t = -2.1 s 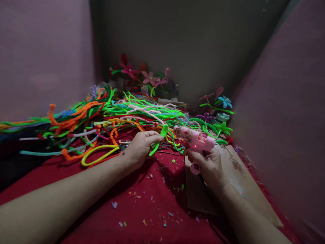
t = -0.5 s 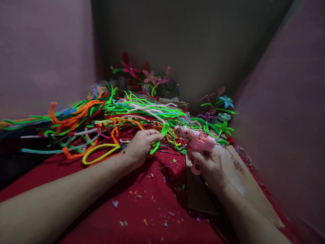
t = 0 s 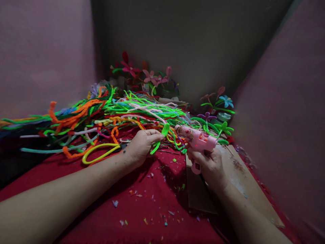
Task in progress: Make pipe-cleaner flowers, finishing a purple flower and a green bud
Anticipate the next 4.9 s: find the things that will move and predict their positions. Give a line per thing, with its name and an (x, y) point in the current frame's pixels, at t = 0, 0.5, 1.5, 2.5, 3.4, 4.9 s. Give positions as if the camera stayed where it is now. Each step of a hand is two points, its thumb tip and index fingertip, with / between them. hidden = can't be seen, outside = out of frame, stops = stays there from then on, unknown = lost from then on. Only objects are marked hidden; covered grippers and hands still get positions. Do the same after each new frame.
pink hot glue gun: (199, 140) (198, 140) (197, 142) (197, 143) (196, 144) (195, 146)
right hand: (190, 151)/(194, 157) (189, 152)/(198, 159) (190, 154)/(198, 162) (188, 154)/(187, 155) (187, 154)/(191, 161) (185, 155)/(180, 148)

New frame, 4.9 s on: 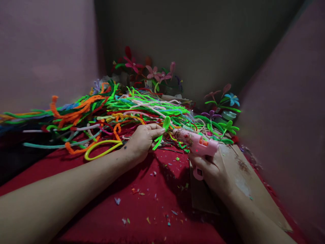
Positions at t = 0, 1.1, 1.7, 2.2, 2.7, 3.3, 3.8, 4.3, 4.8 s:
pink hot glue gun: (200, 144) (201, 146) (201, 147) (203, 145) (203, 146) (206, 144) (207, 143) (208, 144) (206, 143)
right hand: (190, 154)/(184, 146) (189, 155)/(181, 136) (190, 156)/(182, 137) (190, 153)/(185, 136) (190, 155)/(183, 135) (194, 154)/(200, 163) (195, 154)/(200, 163) (196, 154)/(203, 163) (194, 154)/(198, 160)

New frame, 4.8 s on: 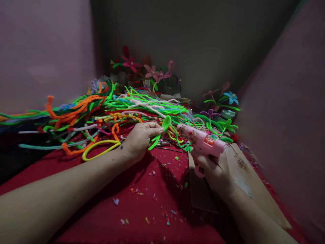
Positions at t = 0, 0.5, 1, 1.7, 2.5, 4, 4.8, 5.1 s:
pink hot glue gun: (204, 142) (205, 142) (215, 138) (239, 160) (261, 180) stops
green pipe-cleaner leaf: (166, 125) (167, 127) (166, 127) (166, 128) (170, 128) (175, 138) stops
green pipe-cleaner leaf: hidden hidden hidden (205, 140) (202, 129) (183, 138) stops
left hand: (166, 130)/(160, 135) (167, 132)/(161, 137) (167, 132)/(161, 136) (168, 132)/(163, 135) (174, 134)/(167, 138) (175, 141)/(168, 150) stops
right hand: (193, 153)/(197, 159) (195, 155)/(201, 161) (207, 147)/(203, 142) (236, 153)/(232, 155) (202, 133)/(207, 137) (181, 143)/(185, 145) (179, 141)/(183, 147) (178, 140)/(182, 146)

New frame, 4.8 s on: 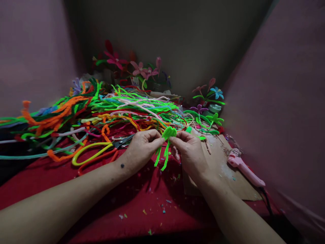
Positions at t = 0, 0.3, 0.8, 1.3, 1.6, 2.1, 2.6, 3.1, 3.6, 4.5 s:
green pipe-cleaner leaf: (166, 136) (166, 135) (166, 135) (165, 132) (166, 133) (167, 134) (166, 138) (165, 145) stops
green pipe-cleaner leaf: (172, 135) (172, 134) (171, 134) (170, 132) (171, 133) (172, 134) (170, 138) (168, 145) stops
left hand: (167, 139)/(160, 148) (166, 139)/(162, 147) (166, 140)/(161, 148) (166, 137)/(164, 143) (166, 138)/(164, 143) (167, 140)/(162, 140) (168, 136)/(167, 131) (168, 139)/(170, 140) (167, 137)/(167, 140) (165, 136)/(167, 142)
right hand: (170, 138)/(173, 143) (169, 137)/(173, 142) (168, 137)/(172, 143) (165, 140)/(167, 141) (167, 139)/(169, 143) (165, 142)/(165, 144) (166, 150)/(166, 152) (167, 155)/(167, 160) (165, 153)/(162, 153) (163, 149)/(164, 156)

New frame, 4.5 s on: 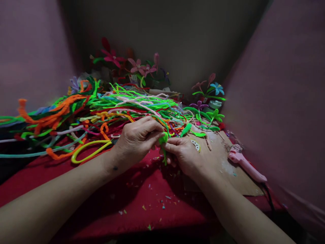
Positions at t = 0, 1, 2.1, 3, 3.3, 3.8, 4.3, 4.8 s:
green pipe-cleaner leaf: (162, 139) (160, 127) (162, 131) (160, 133) (161, 136) stops
green pipe-cleaner leaf: (165, 139) (162, 128) (164, 131) (162, 133) (163, 135) stops
left hand: (163, 133)/(165, 139) (158, 126)/(158, 125) (157, 128)/(159, 129) (159, 128)/(158, 132) (160, 131)/(159, 135) stops
right hand: (162, 145)/(162, 153) (165, 133)/(167, 144) (165, 137)/(163, 146) (165, 140)/(166, 139) (165, 144)/(169, 144) (165, 146)/(168, 148) (163, 146)/(162, 149) (165, 144)/(165, 150)

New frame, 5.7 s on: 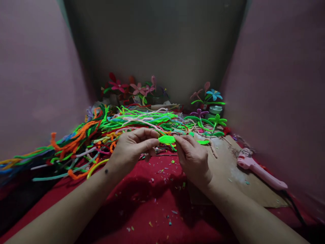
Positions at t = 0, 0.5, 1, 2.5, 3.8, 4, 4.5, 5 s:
green pipe-cleaner leaf: (166, 140) (165, 142) (166, 142) (166, 154) (174, 145) (172, 143) (162, 137) (163, 139)
green pipe-cleaner leaf: (168, 140) (166, 142) (168, 142) (168, 154) (175, 145) (174, 143) (164, 136) (165, 138)
green pipe-cleaner leaf: (204, 142) (204, 142) (204, 142) hidden hidden hidden (188, 118) (183, 137)
left hand: (160, 140)/(159, 137) (160, 139)/(159, 140) (169, 150)/(165, 154) (166, 146)/(166, 148) (173, 155)/(169, 161) (173, 152)/(168, 159) (173, 148)/(169, 150) (172, 150)/(164, 154)
right hand: (177, 143)/(171, 137) (172, 147)/(167, 148) (166, 152)/(167, 139) (209, 141)/(204, 140) (205, 128)/(205, 124) (208, 126)/(206, 123) (190, 129)/(186, 131) (178, 149)/(185, 148)

